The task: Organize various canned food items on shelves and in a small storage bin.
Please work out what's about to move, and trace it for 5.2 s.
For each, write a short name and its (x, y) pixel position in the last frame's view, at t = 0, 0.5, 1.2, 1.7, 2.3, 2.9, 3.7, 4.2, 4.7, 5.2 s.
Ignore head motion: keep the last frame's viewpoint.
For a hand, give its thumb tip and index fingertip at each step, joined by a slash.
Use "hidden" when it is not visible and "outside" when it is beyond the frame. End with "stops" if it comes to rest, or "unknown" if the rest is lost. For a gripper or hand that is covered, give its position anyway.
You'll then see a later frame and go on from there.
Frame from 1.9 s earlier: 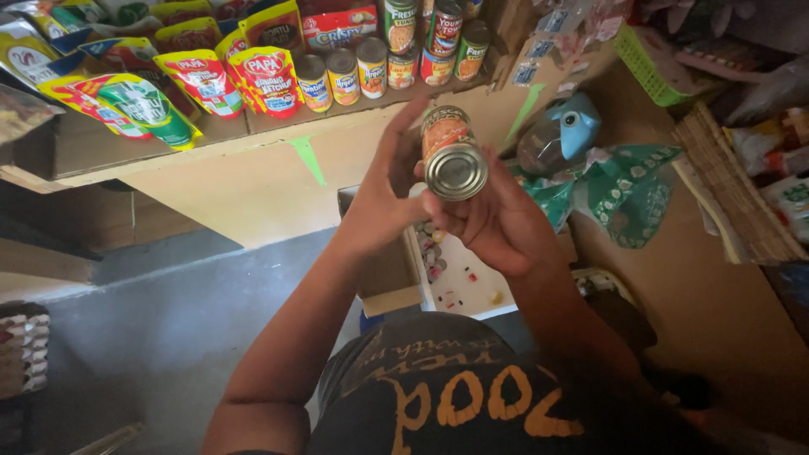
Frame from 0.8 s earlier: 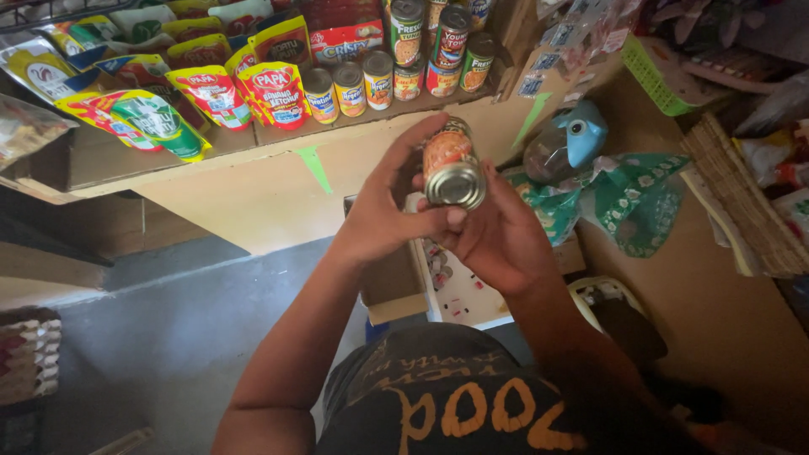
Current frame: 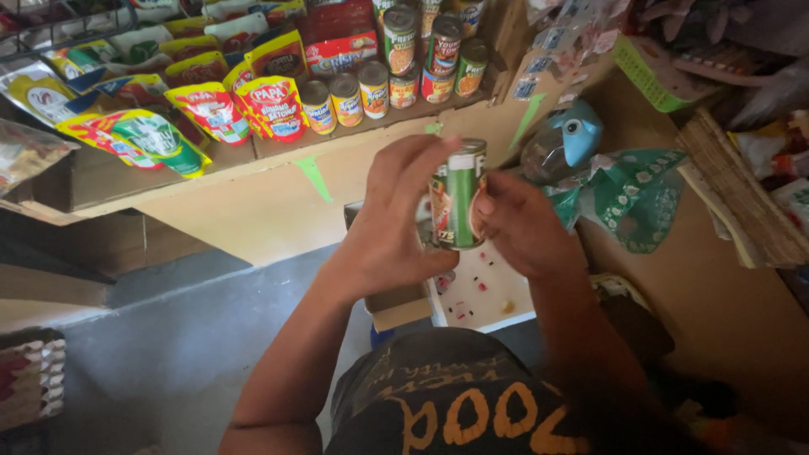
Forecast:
green Fresca tuna can: (458, 195) (476, 191) (456, 198) (409, 146) outside outside hidden outside hidden hidden
left hand: (449, 247)/(450, 134) (456, 247)/(444, 148) (466, 238)/(433, 177) (397, 186)/(370, 128) (375, 34)/outside outside unknown
right hand: (495, 209)/(482, 216) (501, 205)/(490, 148) (450, 221)/(474, 153) (406, 172)/(416, 120) (377, 42)/outside outside outside outside outside unknown

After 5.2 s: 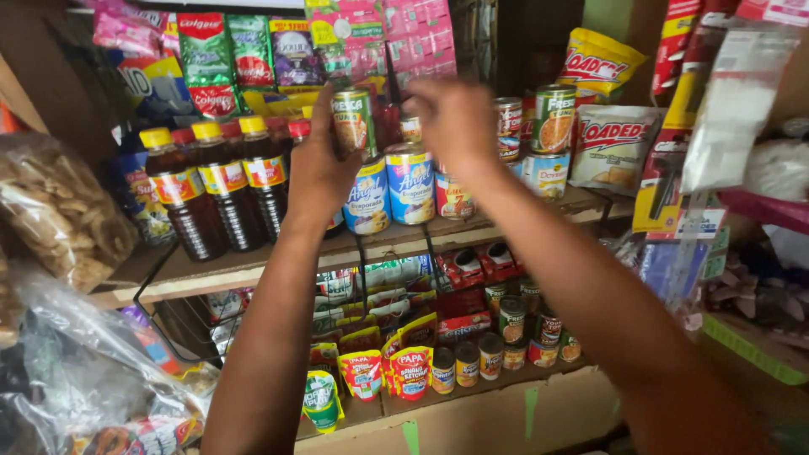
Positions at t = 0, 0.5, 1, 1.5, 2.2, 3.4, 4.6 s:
red Lucky 7 can: (456, 144) (454, 142) (451, 140) (402, 126) (410, 123) stops
red Young's Town sardine can: (508, 129) (508, 129) (508, 129) (508, 129) (494, 142) (488, 147) (493, 137)
green Fresca tuna can: (554, 120) (554, 120) (554, 120) (554, 120) hidden (562, 131) (519, 129)
left hand: (362, 155)/(324, 82) (370, 151)/(341, 80) (373, 154)/(335, 82) (375, 158)/(338, 85) (372, 159)/(316, 88) (468, 158)/(462, 108) (473, 168)/(465, 109)
right hand: (404, 111)/(408, 86) (458, 152)/(459, 110) (448, 148)/(459, 106) (393, 130)/(405, 90) (477, 104)/(508, 78) (535, 97)/(567, 69) (485, 137)/(521, 103)

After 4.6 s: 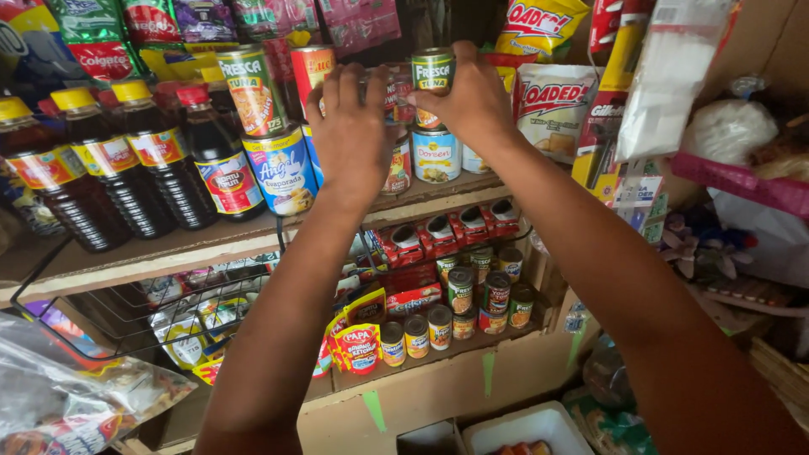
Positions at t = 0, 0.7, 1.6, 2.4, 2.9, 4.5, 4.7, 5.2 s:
red Young's Town sardine can: (398, 97) (380, 100) (380, 100) (380, 100) (380, 100) hidden hidden hidden
light blue Doreen milk can: (475, 155) (477, 141) (464, 134) (462, 135) (463, 143) hidden hidden hidden
left hand: (399, 133)/(381, 65) (403, 180)/(391, 77) (384, 149)/(381, 88) (395, 142)/(387, 93) (402, 151)/(428, 114) (442, 269)/(435, 232) (486, 319)/(476, 287) (542, 447)/(532, 411)
right hand: (411, 98)/(449, 58) (477, 171)/(488, 107) (429, 167)/(477, 98) (431, 165)/(484, 99) (455, 152)/(466, 109) unknown

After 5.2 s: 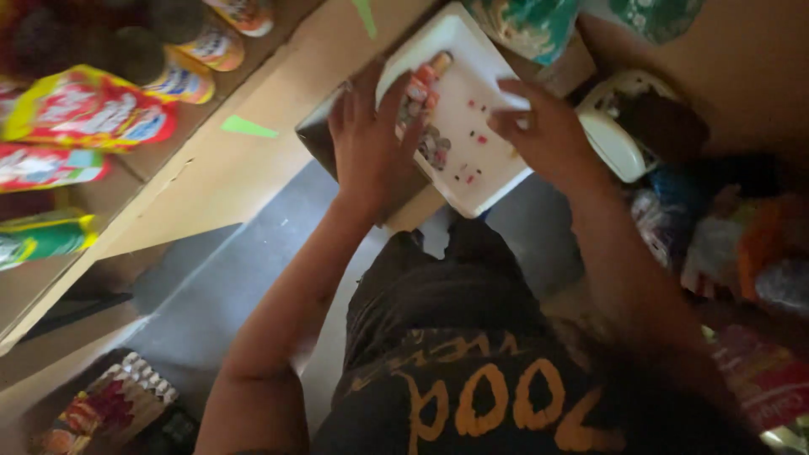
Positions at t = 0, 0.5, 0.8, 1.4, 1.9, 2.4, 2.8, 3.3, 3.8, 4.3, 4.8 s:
yellow Argentina meat loaf can: hidden hidden hidden hidden (456, 139) (489, 147) (491, 133) (476, 165) (427, 154) (440, 184) (441, 180)
left hand: (421, 117)/(402, 74) (435, 171)/(433, 145) (453, 175)/(446, 154) (436, 133)/(441, 112) (460, 149)/(456, 117) (492, 171)/(475, 108) (505, 166)/(476, 113) (495, 202)/(461, 146) (448, 179)/(401, 123) (455, 202)/(442, 158) (445, 205)/(441, 145)
right hand: (490, 124)/(499, 81) (529, 181)/(528, 166) (489, 177)/(488, 167) (435, 144)/(433, 136) (464, 143)/(467, 129) (519, 137)/(503, 115) (526, 120)/(529, 101) (526, 166)/(522, 139) (447, 215)/(429, 92) (444, 221)/(441, 144) (437, 221)/(436, 124)

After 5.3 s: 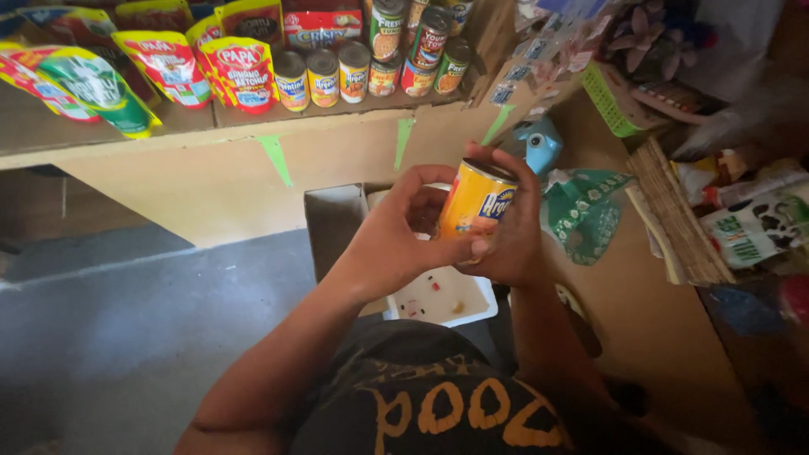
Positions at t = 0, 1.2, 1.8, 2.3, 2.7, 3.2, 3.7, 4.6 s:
yellow Argentina meat loaf can: (474, 209) (458, 194) (457, 193) (460, 195) (463, 202) (467, 201) (470, 199) (481, 201)
left hand: (479, 247)/(461, 179) (456, 219)/(448, 166) (467, 233)/(442, 164) (457, 223)/(444, 163) (460, 230)/(447, 167) (462, 232)/(451, 167) (460, 245)/(456, 166) (468, 251)/(469, 165)
right hand: (448, 252)/(503, 154) (441, 246)/(498, 155) (441, 247)/(491, 151) (442, 252)/(495, 157) (441, 256)/(499, 166) (444, 260)/(503, 168) (452, 251)/(502, 162) (466, 257)/(516, 162)

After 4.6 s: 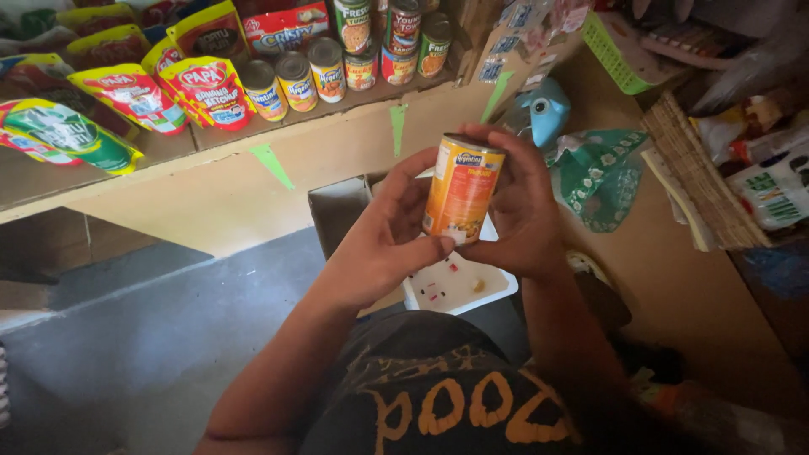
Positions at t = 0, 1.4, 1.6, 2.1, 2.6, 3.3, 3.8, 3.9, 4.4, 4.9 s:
yellow Argentina meat loaf can: (463, 190) (470, 182) (477, 192) (462, 180) (467, 188) (479, 192) (488, 195) (490, 195) (491, 197) (492, 202)
left hand: (453, 245)/(446, 153) (460, 231)/(448, 140) (451, 232)/(461, 158) (467, 239)/(440, 151) (452, 224)/(451, 155) (480, 239)/(464, 156) (490, 245)/(471, 160) (489, 246)/(471, 159) (484, 239)/(473, 164) (476, 236)/(477, 169)
right hand: (455, 249)/(495, 143) (452, 236)/(517, 134) (460, 251)/(526, 137) (447, 234)/(517, 140) (447, 251)/(510, 150) (450, 245)/(516, 151) (462, 251)/(524, 154) (462, 249)/(523, 154) (459, 250)/(521, 150) (463, 263)/(522, 151)

